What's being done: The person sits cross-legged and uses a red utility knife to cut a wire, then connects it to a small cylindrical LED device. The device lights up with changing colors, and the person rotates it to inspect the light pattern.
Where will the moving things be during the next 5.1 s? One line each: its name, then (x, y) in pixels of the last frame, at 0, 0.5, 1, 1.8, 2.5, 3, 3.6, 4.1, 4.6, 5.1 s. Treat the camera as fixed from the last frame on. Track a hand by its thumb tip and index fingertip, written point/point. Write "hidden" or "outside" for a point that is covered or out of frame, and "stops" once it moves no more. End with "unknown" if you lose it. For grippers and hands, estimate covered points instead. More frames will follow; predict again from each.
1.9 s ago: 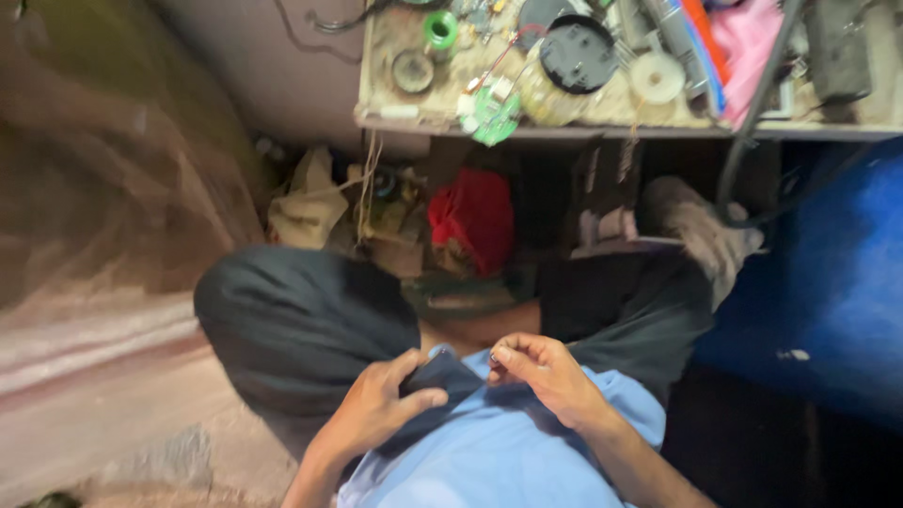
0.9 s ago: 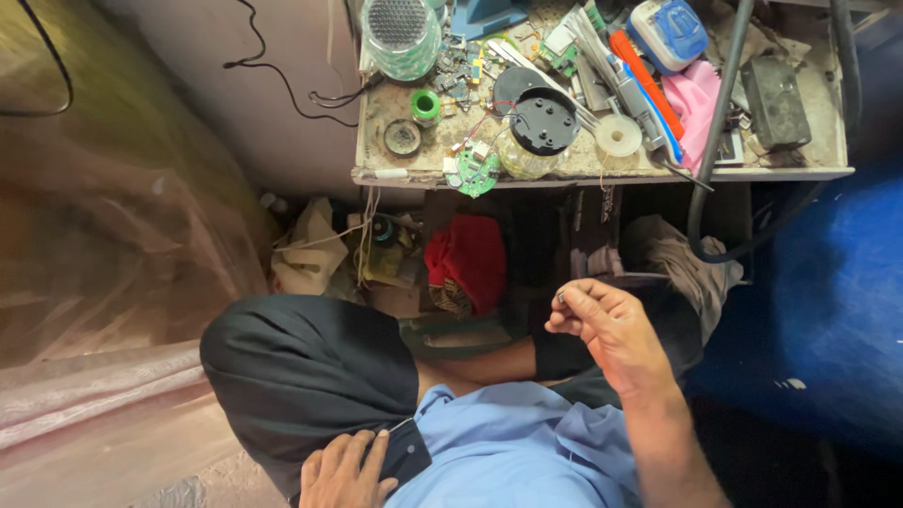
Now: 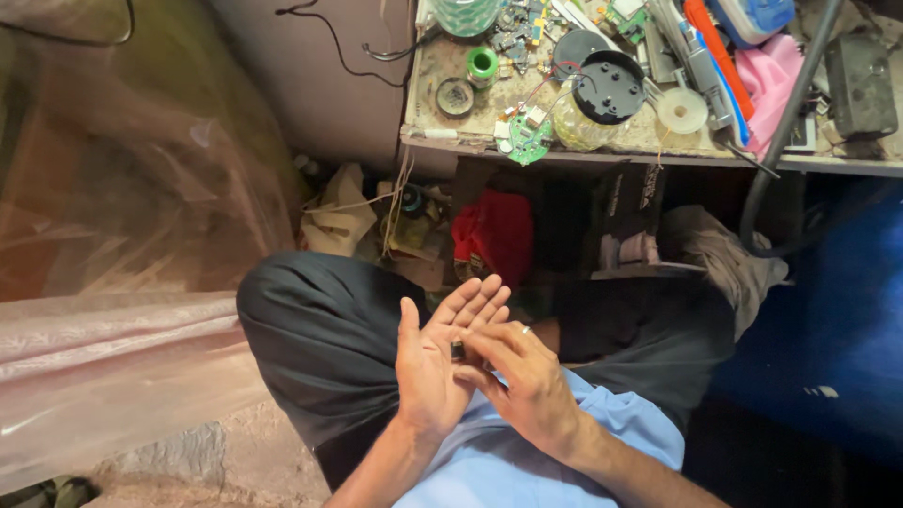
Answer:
small SIM card tray: (457, 350) (455, 354) (572, 237) (599, 132) (597, 137) (595, 141) (568, 196) (542, 249) (526, 294) (518, 311)
left hand: (400, 296)/(481, 279) (395, 300)/(475, 277) (393, 294)/(466, 277) (377, 313)/(429, 298) (379, 321)/(424, 306) (377, 325)/(421, 311) (382, 327)/(421, 311) (469, 304)/(492, 290) (516, 304)/(531, 280) (501, 310)/(526, 298)
right hand: (457, 376)/(463, 338) (459, 368)/(459, 345) (582, 240)/(592, 237) (608, 145)/(608, 124) (598, 158)/(592, 141) (605, 144)/(607, 129) (603, 133)/(606, 129) (558, 259)/(560, 257) (530, 302)/(537, 299) (596, 296)/(611, 280)

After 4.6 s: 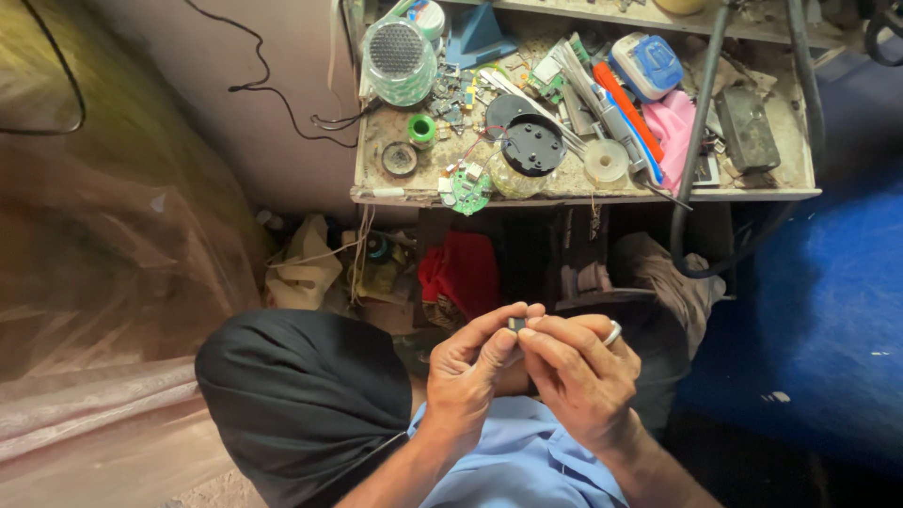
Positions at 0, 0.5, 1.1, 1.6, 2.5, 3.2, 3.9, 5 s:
small SIM card tray: (516, 325) (509, 341) (494, 363) (492, 357) hidden (490, 336) (485, 335) (481, 333)
left hand: (507, 335)/(521, 308) (492, 342)/(517, 327) (478, 353)/(505, 342) (479, 343)/(503, 331) (483, 336)/(498, 332) (475, 331)/(479, 320) (469, 336)/(476, 324) (467, 337)/(480, 320)
right hand: (522, 332)/(528, 330) (589, 321)/(603, 304) (760, 119)/(768, 116) (750, 106)/(763, 102) (750, 114)/(763, 124) (511, 342)/(507, 338) (500, 343)/(507, 338) (494, 343)/(500, 338)

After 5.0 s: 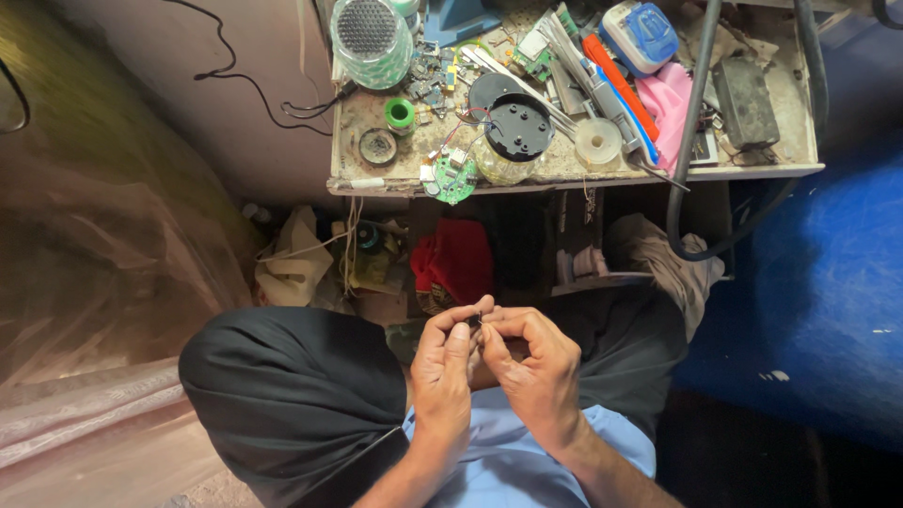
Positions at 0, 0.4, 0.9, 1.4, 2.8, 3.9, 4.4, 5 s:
red utility knife: (621, 86) (621, 86) (621, 86) (621, 86) (621, 86) (637, 62) (686, 95) (833, 134)
left hand: (461, 326)/(473, 308) (458, 327)/(470, 313) (463, 330)/(477, 309) (460, 330)/(474, 312) (443, 321)/(453, 311) (450, 327)/(455, 305) (465, 313)/(475, 298) (460, 315)/(470, 299)
right hand: (488, 331)/(494, 327) (492, 327)/(490, 325) (488, 331)/(492, 327) (493, 327)/(491, 325) (744, 88)/(745, 92) (640, 89)/(642, 72) (644, 104)/(641, 106) (828, 175)/(760, 156)

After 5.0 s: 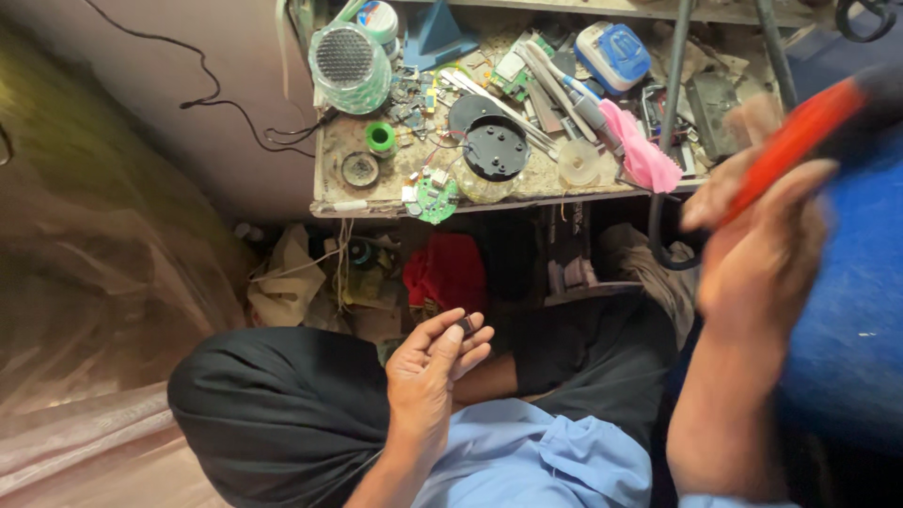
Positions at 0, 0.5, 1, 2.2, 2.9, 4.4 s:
small SIM card tray: (464, 326) (459, 326) (462, 328) (467, 334) (469, 337) (590, 259)
red utility knife: (790, 148) (500, 347) (555, 353) (545, 349) (542, 351) (669, 294)
left hand: (452, 329)/(462, 312) (448, 331)/(454, 311) (448, 333)/(458, 316) (453, 342)/(461, 318) (459, 344)/(465, 324) (565, 278)/(576, 249)
right hand: (798, 183)/(735, 166) (501, 370)/(490, 334) (530, 336)/(545, 337) (529, 338)/(515, 326) (521, 345)/(507, 329) (631, 300)/(617, 293)

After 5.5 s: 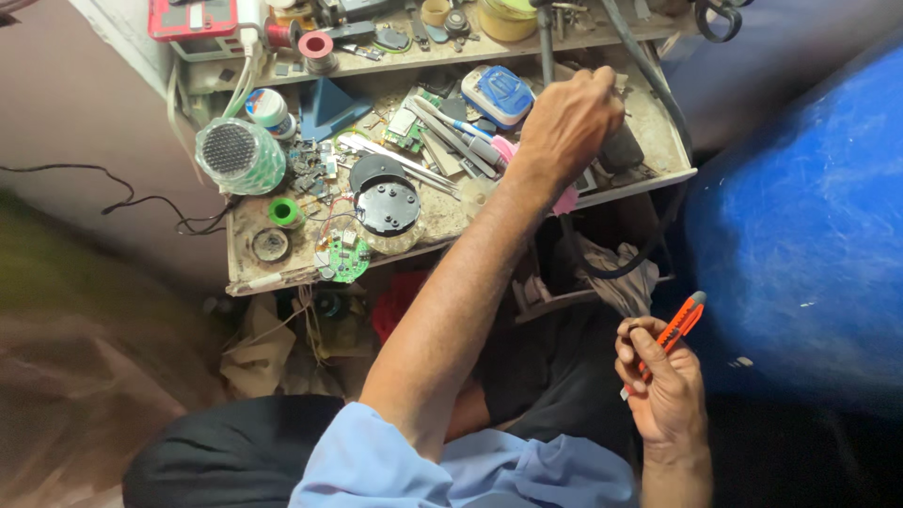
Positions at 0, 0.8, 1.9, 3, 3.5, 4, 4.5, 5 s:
red utility knife: (672, 334) (631, 327) (488, 325) (388, 308) (358, 329) (346, 356) (364, 364) (377, 357)
cylindrical LED speaker with mesh top: (240, 155) (240, 155) (131, 245) (211, 377) (230, 432) (244, 432) (240, 430) (249, 447)
tiny black memory card: hidden hidden (428, 351) (324, 351) (308, 388) (312, 395) (315, 402) (318, 408)
left hand: (616, 97)/(597, 103) (244, 175)/(149, 91) (109, 220)/(139, 213) (214, 435)/(190, 354) (210, 486)/(222, 446) (269, 483)/(222, 393) (282, 467)/(215, 415) (260, 498)/(232, 446)
right hand: (637, 332)/(628, 330) (580, 338)/(574, 329) (442, 357)/(435, 345) (336, 355)/(333, 345) (323, 380)/(323, 383) (320, 391)/(316, 396) (336, 398)/(328, 395) (334, 404)/(326, 392)

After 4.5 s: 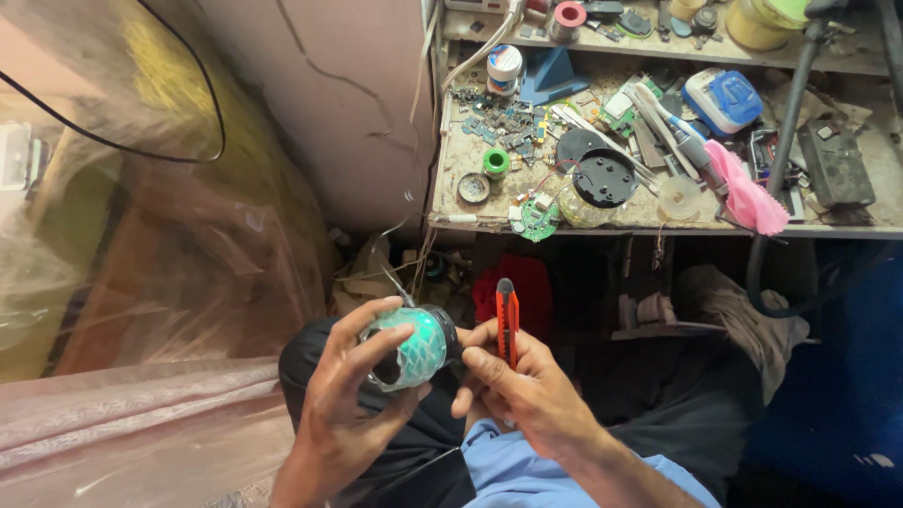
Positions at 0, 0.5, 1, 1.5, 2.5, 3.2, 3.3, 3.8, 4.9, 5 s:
cylindrical LED speaker with mesh top: (412, 347) (410, 365) (410, 366) (410, 367) (419, 373) stops
left hand: (427, 393)/(405, 326) (398, 413)/(409, 358) (405, 404)/(420, 361) (402, 406)/(426, 359) (403, 412)/(439, 368) (415, 418)/(409, 332) (413, 418)/(409, 329) (438, 405)/(408, 332) stops

